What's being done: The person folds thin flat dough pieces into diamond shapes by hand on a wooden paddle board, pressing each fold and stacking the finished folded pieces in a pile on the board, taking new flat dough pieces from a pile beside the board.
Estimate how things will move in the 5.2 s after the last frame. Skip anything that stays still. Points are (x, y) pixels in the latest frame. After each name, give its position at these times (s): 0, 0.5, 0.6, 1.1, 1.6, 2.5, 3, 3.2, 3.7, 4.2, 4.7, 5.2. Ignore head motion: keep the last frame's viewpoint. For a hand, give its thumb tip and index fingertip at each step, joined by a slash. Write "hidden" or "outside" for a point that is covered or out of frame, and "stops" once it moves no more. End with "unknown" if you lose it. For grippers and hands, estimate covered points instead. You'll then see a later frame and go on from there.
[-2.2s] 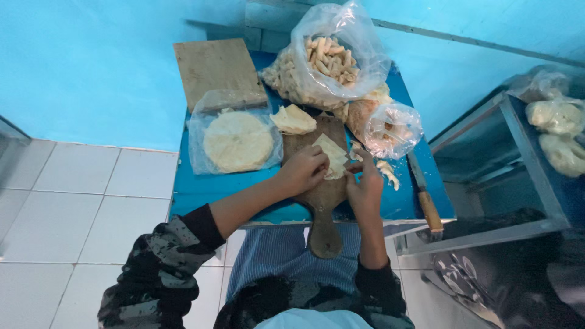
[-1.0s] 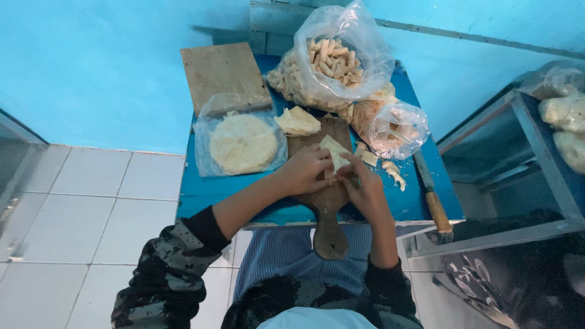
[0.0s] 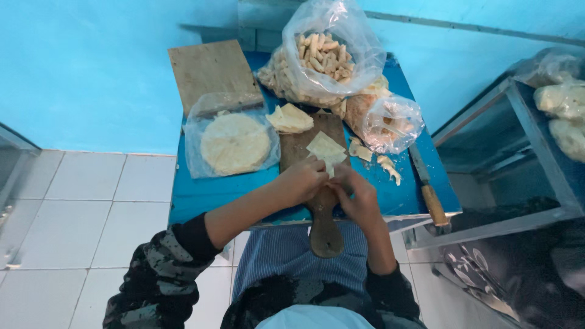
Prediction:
thin dough wrapper: (326, 153) (327, 155) (327, 155) (325, 153) (325, 151) (325, 151) (323, 151) (319, 148) (329, 158) (385, 162) (327, 33) (327, 33)
left hand: (320, 186)/(322, 183) (322, 178)/(323, 176) (320, 179)/(322, 177) (325, 180)/(322, 177) (320, 174)/(321, 171) (318, 172)/(320, 166) (313, 164)/(314, 159) (315, 154)/(315, 142) (323, 162)/(321, 131) (326, 154)/(319, 129) (323, 153)/(318, 131) (319, 152)/(314, 134)
right hand: (332, 185)/(337, 174) (338, 175)/(337, 153) (336, 182)/(339, 164) (337, 178)/(332, 151) (331, 176)/(332, 151) (330, 172)/(325, 148) (329, 172)/(327, 148) (329, 162)/(321, 134) (334, 161)/(353, 130) (381, 155)/(429, 149) (402, 96)/(423, 78) (392, 121)/(410, 106)

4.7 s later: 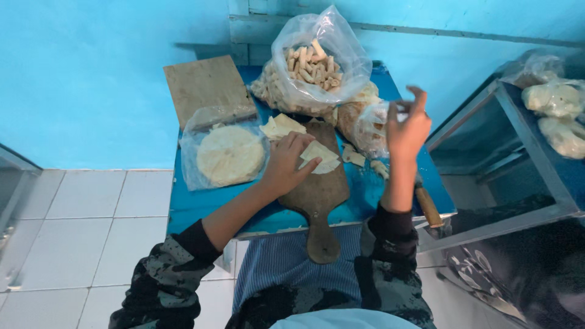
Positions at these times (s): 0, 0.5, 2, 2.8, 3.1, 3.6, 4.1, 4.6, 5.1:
small plastic spoon: hidden (385, 129) (392, 132) (395, 131) (394, 132) (365, 149) (334, 156) (347, 151) (386, 132)
left hand: (318, 161)/(312, 140) (314, 160)/(309, 143) (306, 166)/(301, 161) (307, 163)/(304, 154) (306, 165)/(304, 153) (305, 161)/(306, 153) (307, 162)/(309, 155) (307, 161)/(308, 152) (316, 164)/(316, 158)
right hand: (393, 102)/(411, 84) (385, 126)/(402, 112) (407, 121)/(426, 111) (414, 125)/(434, 113) (420, 121)/(438, 111) (390, 146)/(402, 137) (353, 158)/(364, 144) (369, 155)/(384, 141) (388, 142)/(407, 130)

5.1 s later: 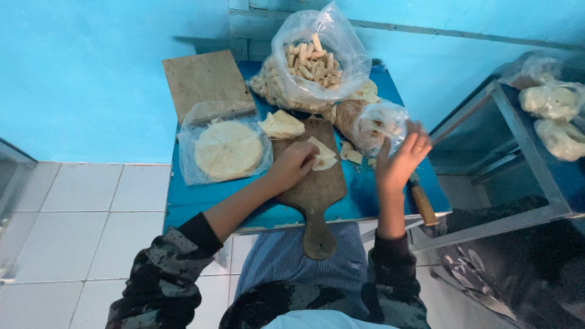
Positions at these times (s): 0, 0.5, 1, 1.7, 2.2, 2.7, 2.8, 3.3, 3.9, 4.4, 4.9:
left hand: (314, 161)/(314, 155) (316, 166)/(317, 163) (315, 166)/(316, 161) (316, 166)/(315, 161) (314, 166)/(318, 158) (312, 173)/(312, 167) (311, 170)/(313, 167) (310, 167)/(310, 165) (308, 166)/(308, 163) (310, 164)/(308, 160) (308, 161)/(307, 156)
right hand: (385, 141)/(405, 129) (336, 157)/(340, 137) (323, 167)/(331, 137) (326, 170)/(323, 144) (321, 169)/(325, 140) (322, 171)/(320, 144) (321, 170)/(319, 140) (323, 171)/(320, 151) (325, 162)/(318, 141) stops

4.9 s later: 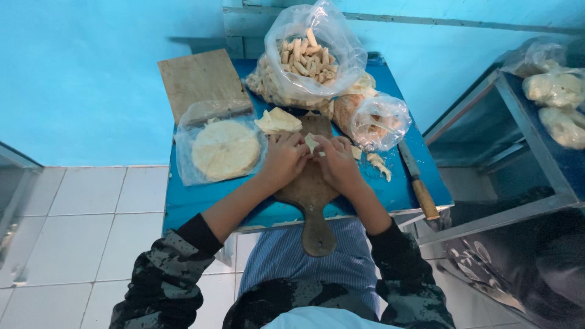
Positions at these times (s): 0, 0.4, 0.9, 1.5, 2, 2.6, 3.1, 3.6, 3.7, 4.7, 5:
thin dough wrapper: (312, 144) (311, 142) (309, 140) (350, 124) hidden hidden hidden hidden hidden hidden hidden
small plastic spoon: hidden hidden hidden hidden hidden (383, 118) (385, 123) (393, 125) (392, 125) (331, 143) (328, 143)
left hand: (307, 158)/(306, 153) (305, 155)/(305, 150) (300, 146)/(304, 130) (310, 143)/(302, 120) (309, 144)/(302, 125) (310, 147)/(301, 129) (302, 154)/(294, 142) (299, 150)/(297, 145) (298, 150)/(297, 145) (302, 144)/(301, 137) (303, 143)/(301, 137)
right hand: (320, 159)/(315, 137) (317, 156)/(315, 140) (313, 145)/(311, 121) (353, 127)/(379, 110) (390, 90)/(404, 75) (382, 115)/(396, 106) (390, 118)/(407, 109) (416, 117)/(436, 112) (417, 120)/(436, 114) (352, 140)/(363, 128) (349, 144)/(357, 134)

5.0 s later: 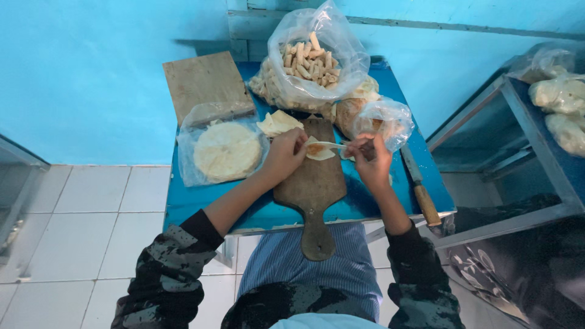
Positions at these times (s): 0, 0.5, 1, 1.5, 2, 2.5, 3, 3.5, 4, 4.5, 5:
small plastic spoon: (331, 146) (347, 138) (384, 129) hidden hidden hidden hidden hidden hidden hidden hidden
left hand: (305, 146)/(304, 140) (306, 146)/(307, 139) (314, 154)/(311, 151) (312, 154)/(311, 152) (312, 153)/(313, 150) (315, 157)/(310, 153) (311, 146)/(309, 141) (309, 151)/(309, 148) (306, 144)/(310, 143) (307, 147)/(307, 139) (304, 143)/(306, 139)
right hand: (352, 147)/(360, 138) (377, 139)/(385, 132) (393, 137)/(403, 127) (330, 154)/(332, 129) (319, 158)/(326, 126) (324, 155)/(324, 122) (322, 146)/(319, 119) (318, 150)/(315, 123) (322, 143)/(318, 118) (318, 146)/(313, 121) (322, 145)/(318, 117)

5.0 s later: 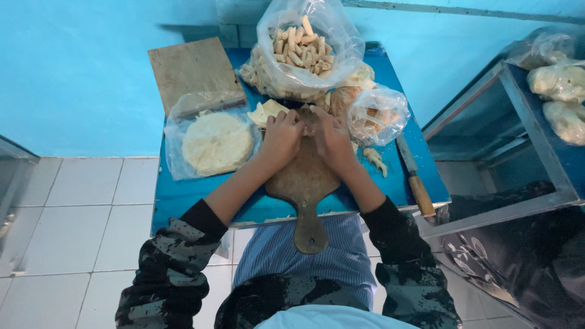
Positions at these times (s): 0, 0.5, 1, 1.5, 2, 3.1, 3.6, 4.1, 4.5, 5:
thin dough wrapper: (307, 131) (302, 122) (317, 117) (312, 94) hidden hidden hidden hidden hidden hidden
thin dough wrapper: hidden hidden (281, 114) (284, 114) (278, 114) (293, 137) (290, 164) (283, 173) stops
thin dough wrapper: hidden hidden hidden hidden hidden (302, 124) (318, 112) (310, 127) (312, 130) (311, 144)
left hand: (298, 134)/(300, 130) (284, 106)/(284, 100) (271, 100)/(270, 93) (277, 123)/(274, 113) (273, 117)/(271, 110) (297, 116)/(295, 110) (286, 161)/(303, 155) (299, 128)/(297, 122) (297, 124)/(298, 124) (286, 135)/(289, 129)
right hand: (317, 136)/(312, 107) (310, 127)/(308, 96) (318, 116)/(332, 86) (309, 97)/(307, 84) (288, 115)/(288, 98) (300, 125)/(305, 93) (323, 115)/(328, 83) (323, 126)/(318, 100) (326, 130)/(317, 115) (314, 132)/(310, 114)

